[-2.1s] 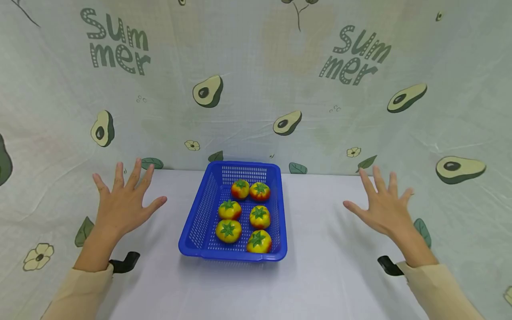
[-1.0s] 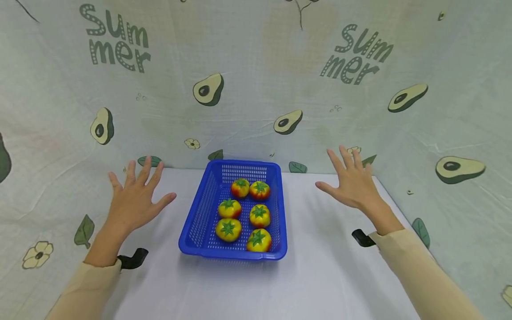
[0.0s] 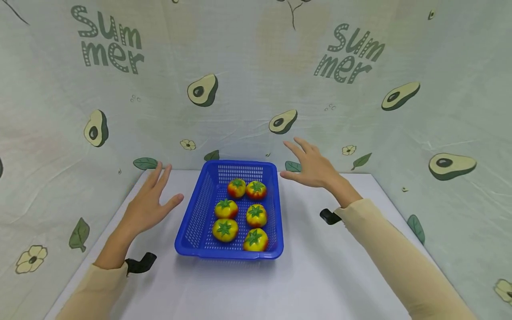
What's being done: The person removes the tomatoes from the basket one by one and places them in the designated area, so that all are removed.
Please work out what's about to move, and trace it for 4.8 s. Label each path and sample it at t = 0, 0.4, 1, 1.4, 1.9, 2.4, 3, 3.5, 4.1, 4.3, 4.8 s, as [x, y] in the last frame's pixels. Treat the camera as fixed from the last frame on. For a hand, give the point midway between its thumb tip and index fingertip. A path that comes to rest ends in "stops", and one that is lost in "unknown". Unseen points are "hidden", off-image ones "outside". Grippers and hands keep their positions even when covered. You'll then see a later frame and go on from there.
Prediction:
left hand: [173, 183] [177, 187] [186, 194] [192, 206] [195, 210] [195, 213] [194, 217] stops
right hand: [285, 158] [269, 160] [255, 165] [250, 167] [240, 172] [237, 177] [234, 183] [230, 187] stops

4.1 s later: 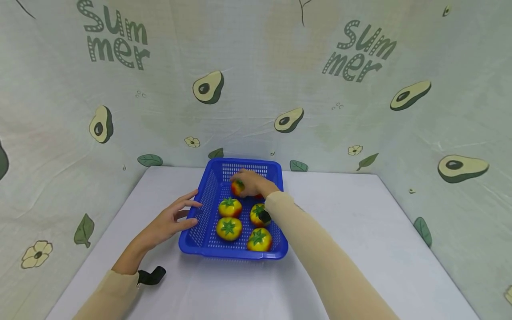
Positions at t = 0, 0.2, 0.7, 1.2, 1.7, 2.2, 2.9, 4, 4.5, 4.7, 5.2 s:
red and yellow tomato: [239, 187] [238, 187] [237, 187] [245, 173] [268, 165] [298, 163] [313, 173] [317, 180] [314, 184] stops
right hand: [234, 189] [234, 190] [233, 190] [241, 176] [264, 167] [294, 165] [310, 175] [315, 182] [312, 187] stops

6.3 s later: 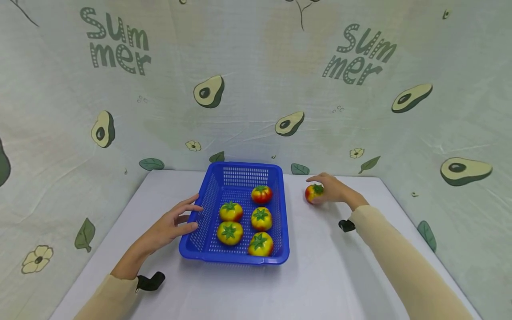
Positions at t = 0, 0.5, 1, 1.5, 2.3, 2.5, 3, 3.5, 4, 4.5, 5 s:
right hand: [312, 192] [301, 177] unknown

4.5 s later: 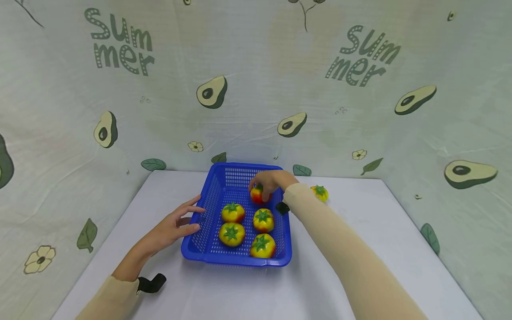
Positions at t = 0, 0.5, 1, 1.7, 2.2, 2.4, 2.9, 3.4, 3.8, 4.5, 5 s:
red and yellow tomato: [260, 195] [262, 186] [271, 176] [298, 170] [310, 170] [315, 171] [326, 173] [334, 174] [340, 177] [345, 184] [346, 188]
right hand: [258, 197] [261, 189] [270, 179] [297, 174] [309, 173] [313, 174] [325, 176] [333, 177] [338, 181] [344, 187] [345, 192]

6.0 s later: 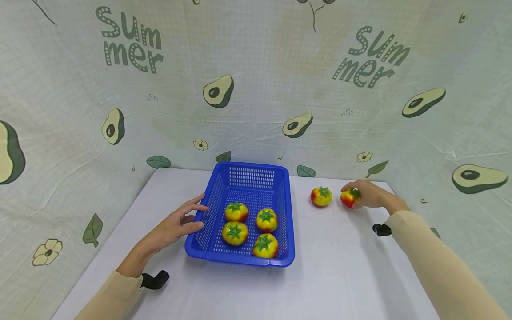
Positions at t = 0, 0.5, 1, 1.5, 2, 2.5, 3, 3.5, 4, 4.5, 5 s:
right hand: [351, 201] [351, 203] [351, 203] [351, 203] [351, 204] [345, 197] [333, 189] [314, 181] [288, 179] [265, 185] [245, 195]

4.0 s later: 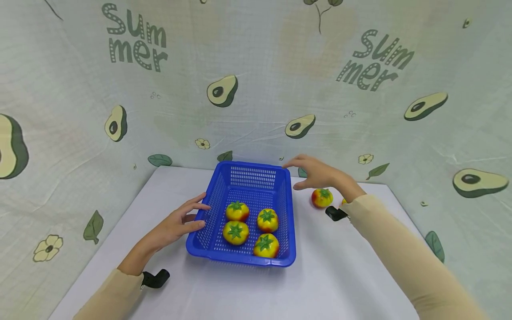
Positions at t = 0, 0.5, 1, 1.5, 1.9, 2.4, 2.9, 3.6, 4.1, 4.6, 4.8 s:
mostly yellow tomato: [238, 212] [238, 212] [238, 212] [238, 212] [238, 212] [238, 212] [236, 211] [236, 211] [236, 211] [239, 206] [242, 202]
right hand: [290, 180] [267, 185] [247, 195] [237, 203] [233, 208] [234, 213] [232, 215] [232, 217] [232, 216] [236, 211] [239, 207]

